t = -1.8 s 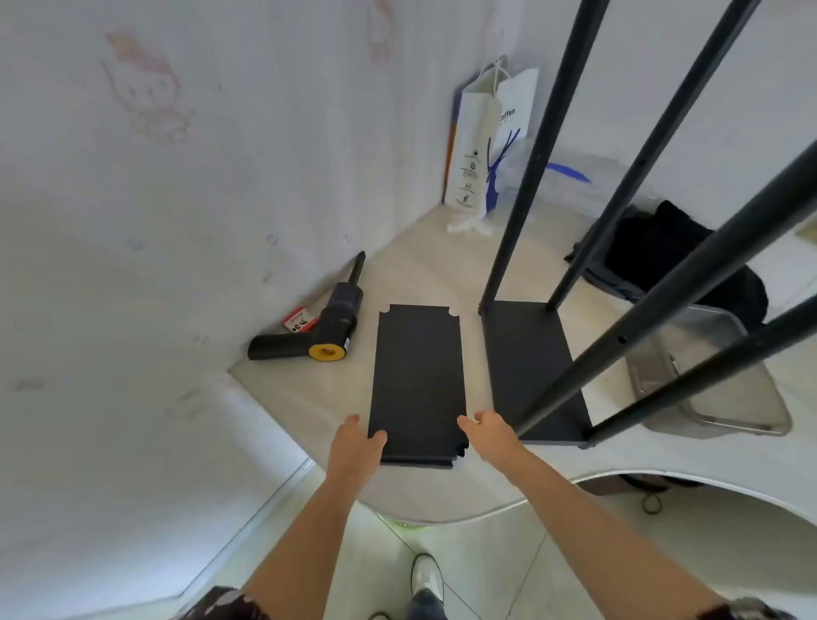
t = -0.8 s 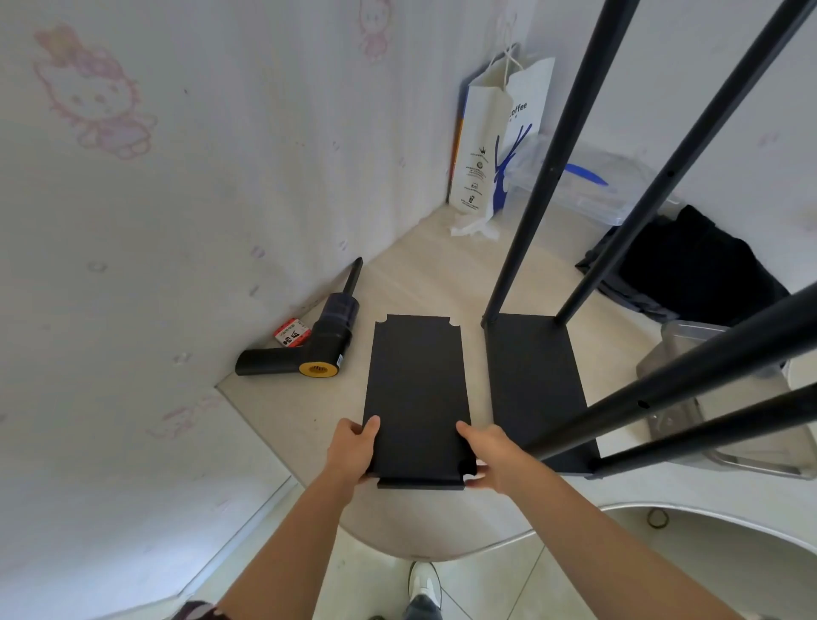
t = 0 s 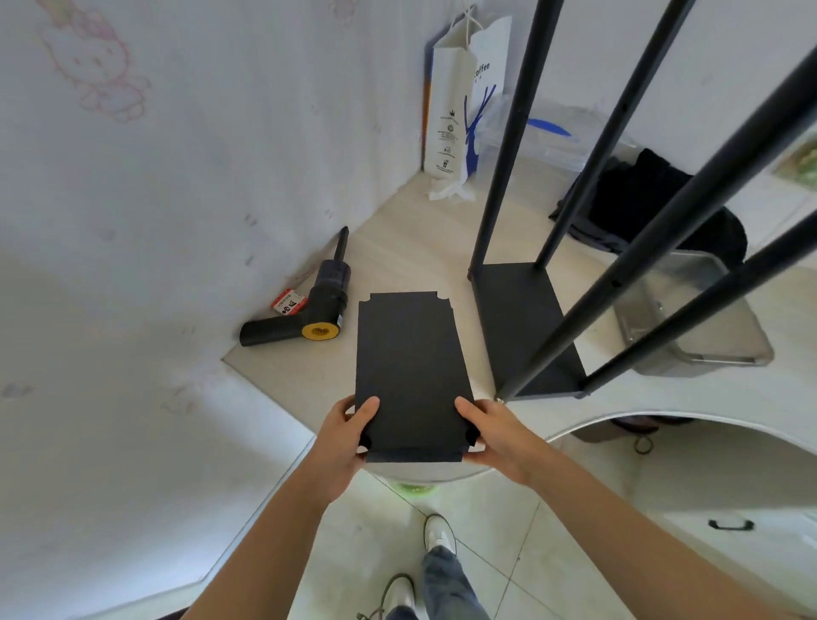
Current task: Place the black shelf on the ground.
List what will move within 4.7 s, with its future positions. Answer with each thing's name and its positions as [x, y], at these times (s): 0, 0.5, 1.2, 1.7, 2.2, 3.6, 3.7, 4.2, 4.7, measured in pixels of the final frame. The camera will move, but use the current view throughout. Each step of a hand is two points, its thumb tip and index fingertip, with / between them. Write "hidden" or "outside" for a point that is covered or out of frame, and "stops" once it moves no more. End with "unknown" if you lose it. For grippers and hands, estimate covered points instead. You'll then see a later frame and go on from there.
stack of black shelf panels: [411, 373] [443, 485] outside outside outside outside outside outside outside
left hand: [374, 400]/[370, 397] [402, 528]/[386, 499] outside outside outside outside outside outside outside
right hand: [455, 402]/[450, 411] [501, 543]/[478, 541] outside outside outside outside outside outside outside

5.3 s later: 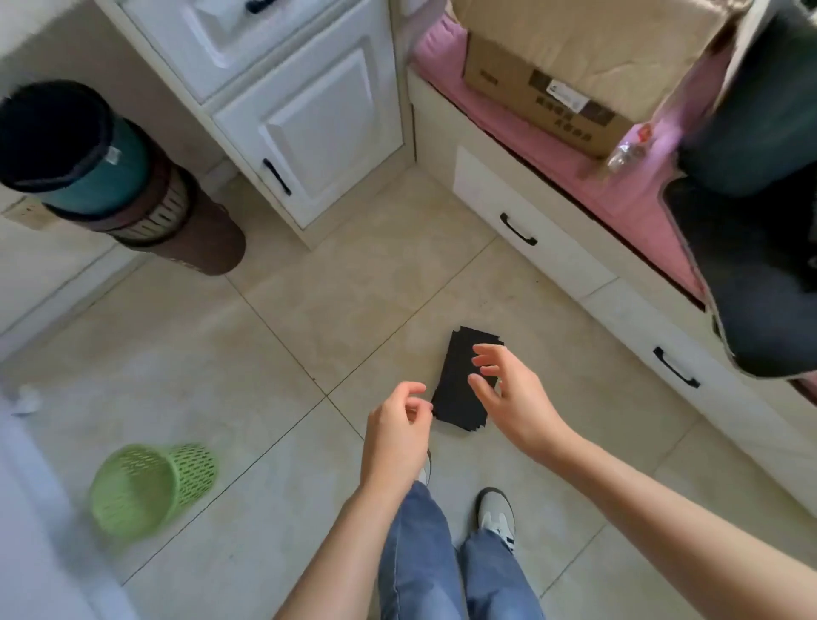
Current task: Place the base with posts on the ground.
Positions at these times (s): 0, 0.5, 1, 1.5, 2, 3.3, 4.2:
left hand: [418, 405]/[426, 390] [63, 609]/[49, 583] outside unknown
right hand: [473, 374]/[474, 348] [207, 433]/[198, 368] outside unknown

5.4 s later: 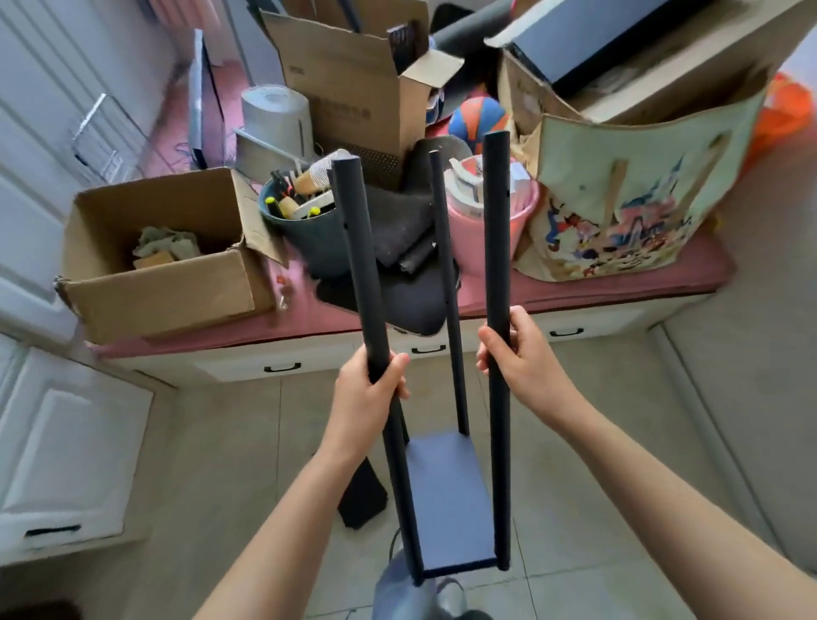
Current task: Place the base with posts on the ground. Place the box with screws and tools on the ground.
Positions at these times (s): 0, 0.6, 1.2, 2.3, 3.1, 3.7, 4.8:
black base with four posts: [449, 499] [469, 441] [438, 437] [433, 434] [423, 430] stops
left hand: [402, 355]/[399, 370] [447, 383]/[443, 374] [431, 425]/[421, 411] [442, 481]/[435, 468] [440, 502]/[436, 489] outside outside
right hand: [481, 329]/[486, 332] [495, 366]/[495, 355] [474, 409]/[471, 397] [486, 457]/[482, 445] [495, 475]/[495, 460] outside outside

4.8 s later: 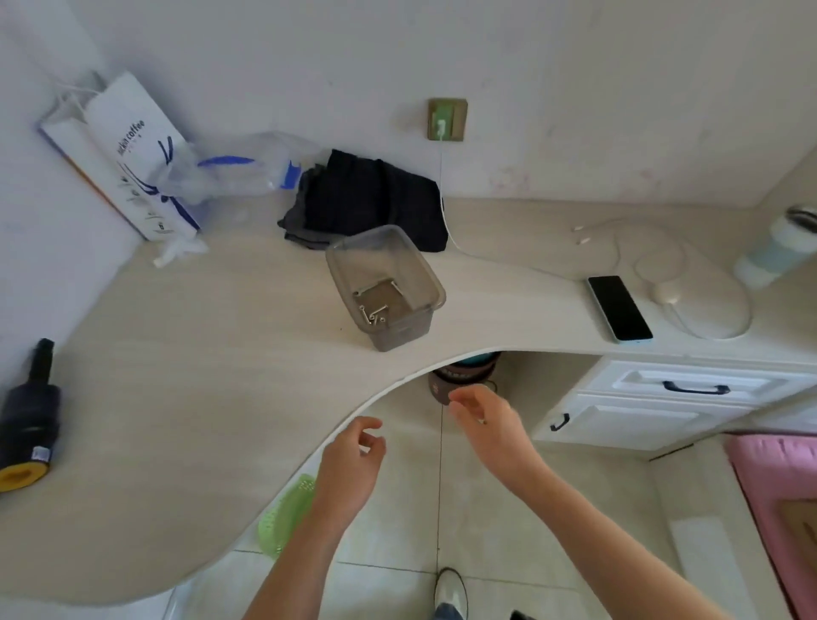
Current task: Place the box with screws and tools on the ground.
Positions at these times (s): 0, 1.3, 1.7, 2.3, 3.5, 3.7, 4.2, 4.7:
translucent gray box of screws and tools: [386, 288] [391, 297] [406, 299] [507, 357] outside outside outside hidden
left hand: [378, 439]/[384, 428] [369, 245]/[363, 232] [378, 240]/[369, 241] [469, 291]/[455, 302] outside outside outside unknown
right hand: [454, 404]/[448, 398] [419, 310]/[414, 316] [441, 310]/[437, 315] [575, 381]/[576, 376] outside outside unknown

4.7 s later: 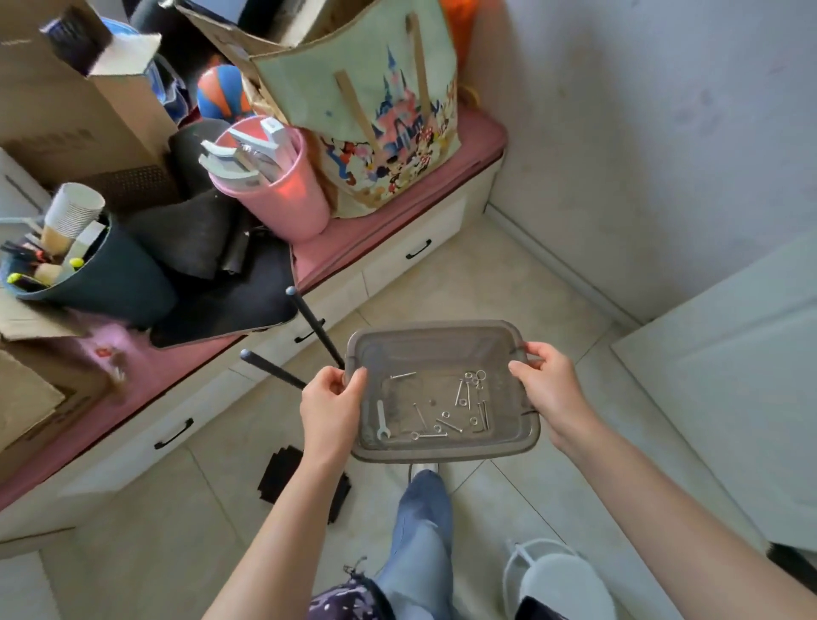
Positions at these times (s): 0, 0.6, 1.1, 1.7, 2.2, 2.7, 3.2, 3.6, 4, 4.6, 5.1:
translucent gray box of screws and tools: [440, 391] [483, 285] [506, 286] [460, 338] [440, 368] [440, 370] [440, 370] [438, 364] [431, 362] stops
left hand: [360, 367]/[353, 390] [418, 264]/[416, 271] [455, 292]/[450, 298] [441, 360]/[432, 364] [441, 396]/[431, 399] [433, 394]/[420, 398] [429, 393]/[425, 387] [430, 386]/[428, 382] [421, 383]/[420, 379] [415, 382]/[410, 377] [415, 396]/[408, 390]
right hand: [514, 368]/[512, 348] [542, 270]/[544, 261] [546, 257]/[542, 249] [477, 309]/[473, 303] [442, 343]/[434, 337] [447, 343]/[445, 335] [465, 365]/[460, 364] [455, 356]/[454, 353] [449, 356]/[447, 351] [441, 355]/[441, 346] [439, 354]/[436, 343]

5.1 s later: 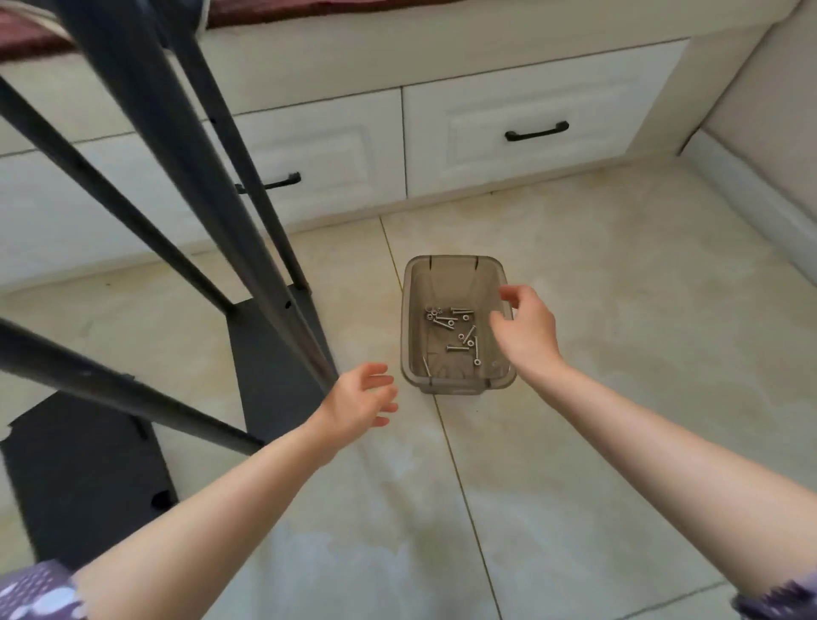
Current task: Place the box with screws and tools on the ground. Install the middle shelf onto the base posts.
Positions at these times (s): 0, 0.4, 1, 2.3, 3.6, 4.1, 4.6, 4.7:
black base with four posts: [281, 364] [281, 364] [275, 374] [163, 473] [75, 535] outside [111, 612] [113, 612]
left hand: [390, 386]/[385, 368] [273, 461]/[279, 453] [140, 389]/[129, 375] [48, 351]/[78, 347] outside outside outside outside
right hand: [496, 313]/[501, 290] [333, 331]/[327, 294] [280, 325]/[280, 272] [209, 380]/[217, 315] [213, 304]/[206, 273] [303, 284]/[291, 245] [316, 293]/[317, 257] [309, 293]/[308, 252]

